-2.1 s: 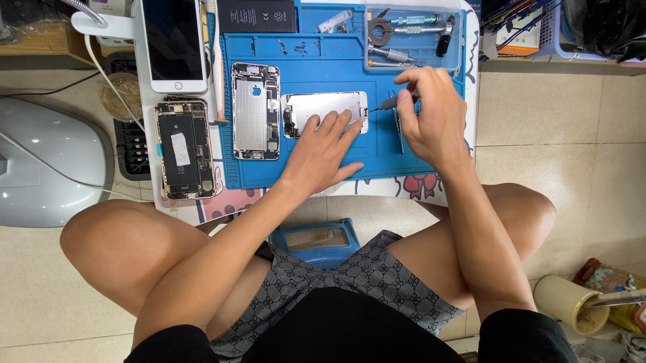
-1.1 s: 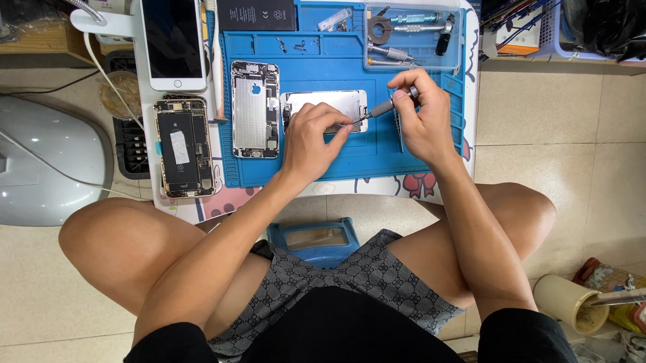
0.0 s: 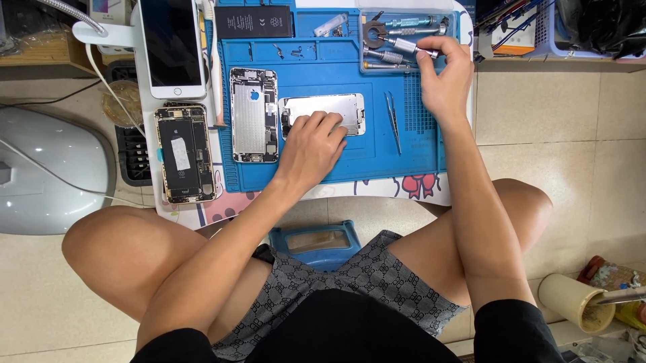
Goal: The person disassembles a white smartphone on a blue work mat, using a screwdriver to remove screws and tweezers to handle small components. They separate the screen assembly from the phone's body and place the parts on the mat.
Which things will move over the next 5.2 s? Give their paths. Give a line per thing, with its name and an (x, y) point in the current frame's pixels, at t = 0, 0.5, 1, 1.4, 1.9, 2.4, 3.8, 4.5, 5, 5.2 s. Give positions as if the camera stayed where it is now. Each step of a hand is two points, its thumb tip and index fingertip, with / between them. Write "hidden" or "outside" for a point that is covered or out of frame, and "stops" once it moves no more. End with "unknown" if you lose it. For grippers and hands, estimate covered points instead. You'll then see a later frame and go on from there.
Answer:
curved metal tweezers: (393, 122) (393, 122) (399, 122) (405, 123) (422, 108) (421, 111) (389, 127) (488, 113) stops
right hand: (424, 52)/(418, 44) (405, 83)/(407, 74) (399, 126)/(396, 126) (402, 127)/(399, 127) (407, 111)/(408, 104) (402, 110)/(398, 110) (369, 129)/(365, 124) (472, 122)/(468, 118) stops

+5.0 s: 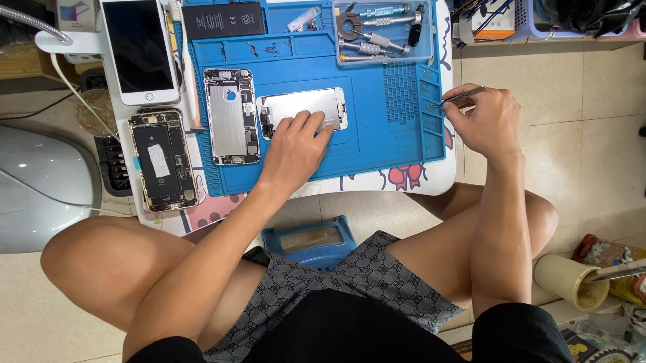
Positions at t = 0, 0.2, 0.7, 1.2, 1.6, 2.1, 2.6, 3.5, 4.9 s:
curved metal tweezers: (461, 97) (461, 97) (405, 100) (381, 104) (382, 104) (384, 103) (461, 96) (481, 100) (376, 117)
small metal bracket: (341, 108) (341, 108) (341, 108) (341, 108) (341, 108) (342, 118) (410, 115) (428, 124) (428, 124)
right hand: (450, 107)/(447, 102) (452, 109)/(448, 104) (386, 106)/(385, 101) (364, 111)/(359, 107) (363, 110)/(357, 108) (364, 110)/(359, 109) (439, 106)/(434, 105) (470, 112)/(457, 119) (364, 113)/(362, 105)

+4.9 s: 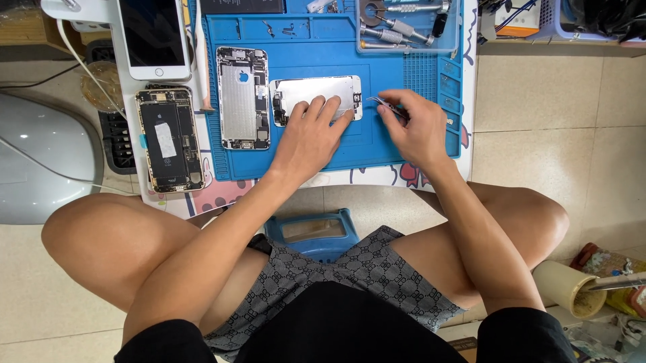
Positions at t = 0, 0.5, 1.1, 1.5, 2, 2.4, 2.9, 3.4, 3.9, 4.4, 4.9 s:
curved metal tweezers: (394, 110) (382, 109) (382, 108) (381, 103) (380, 101) (379, 103) (379, 101) (377, 97) (375, 95) (376, 98) (389, 96)
left hand: (338, 127)/(348, 116) (338, 129)/(352, 114) (338, 129)/(354, 115) (339, 130)/(353, 115) (337, 129)/(352, 114) (338, 129)/(353, 114) (338, 130)/(353, 114) (335, 130)/(351, 111) (332, 128)/(351, 111) (332, 126)/(350, 110) (338, 123)/(336, 85)
right hand: (381, 105)/(381, 96) (373, 105)/(374, 104) (371, 103)/(372, 102) (372, 101)/(372, 99) (372, 98)/(372, 98) (368, 100)/(372, 99) (370, 99)/(371, 98) (367, 94)/(368, 93) (364, 97)/(365, 93) (367, 100)/(368, 95) (375, 94)/(374, 93)

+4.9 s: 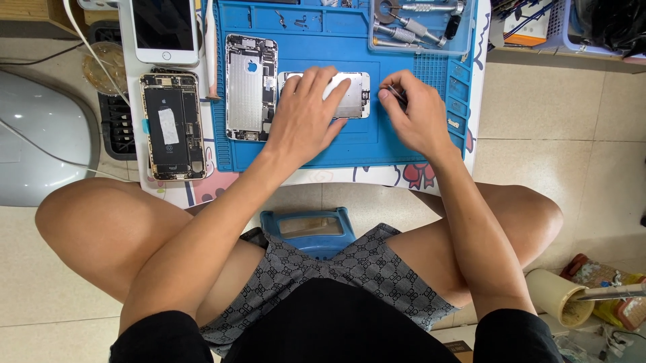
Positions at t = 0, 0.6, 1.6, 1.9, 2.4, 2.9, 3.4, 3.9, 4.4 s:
curved metal tweezers: (398, 95) (389, 97) (378, 91) (379, 90) (383, 93) (385, 97) (386, 98) (389, 101) (389, 105)
metal screen backplate: (335, 96) (335, 96) (335, 96) (335, 96) (335, 96) (335, 96) (342, 95) (348, 99) (340, 102)
left hand: (344, 119)/(345, 79) (344, 118)/(338, 70) (345, 116)/(338, 70) (345, 116)/(338, 70) (344, 117)/(339, 72) (345, 118)/(340, 70) (346, 119)/(348, 75) (347, 115)/(352, 71) (329, 105)/(333, 65)
right hand: (384, 91)/(383, 90) (378, 92)/(377, 88) (373, 88)/(380, 93) (374, 87)/(378, 91) (373, 87)/(376, 90) (370, 89)/(373, 91) (371, 92)/(374, 95) (373, 96)/(376, 99) (369, 99)/(371, 101)

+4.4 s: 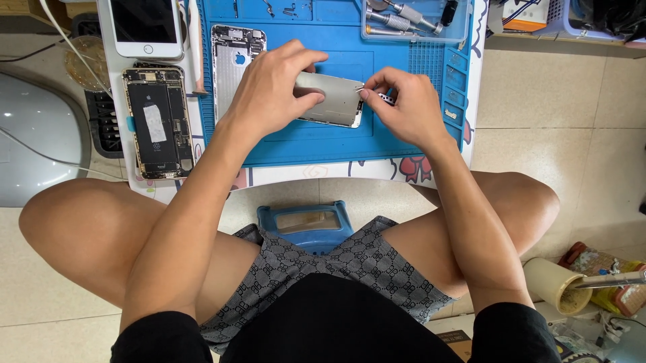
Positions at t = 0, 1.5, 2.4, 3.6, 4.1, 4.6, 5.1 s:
curved metal tweezers: (384, 97) (368, 90) (372, 89) (392, 83) hidden hidden hidden
white phone screen assembly: (318, 99) (319, 99) (317, 96) (336, 80) (325, 68) stops
metal screen backplate: (327, 98) (328, 96) (343, 91) (378, 71) (379, 84) stops
left hand: (321, 98)/(325, 57) (314, 61)/(314, 43) (296, 128)/(300, 66) (314, 114)/(325, 29) (327, 105)/(314, 7) (326, 103)/(314, 14) (326, 104)/(317, 16)
right hand: (364, 91)/(366, 93) (333, 121)/(343, 66) (341, 121)/(343, 62) (363, 110)/(372, 55) (358, 115)/(368, 59) stops

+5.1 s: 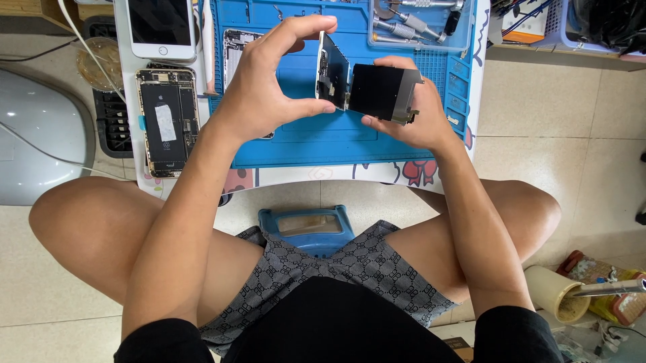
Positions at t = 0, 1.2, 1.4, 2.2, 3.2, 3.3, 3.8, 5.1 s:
white phone screen assembly: (333, 73) (329, 67) (328, 67) (329, 70) (299, 74) (299, 73) (317, 79) (322, 76)
metal screen backplate: (384, 93) (387, 85) (386, 84) (387, 83) (381, 95) (381, 94) (365, 96) (332, 75)
left hand: (336, 106)/(332, 22) (334, 96)/(320, 19) (333, 89)/(317, 14) (333, 82)/(319, 16) (283, 64)/(269, 2) (282, 65)/(271, 4) (313, 89)/(308, 18) (306, 68)/outside
right hand: (363, 121)/(376, 66) (369, 113)/(375, 70) (371, 114)/(377, 63) (369, 115)/(373, 62) (362, 129)/(364, 70) (362, 128)/(365, 69) (344, 133)/(355, 70) (323, 128)/(343, 60)

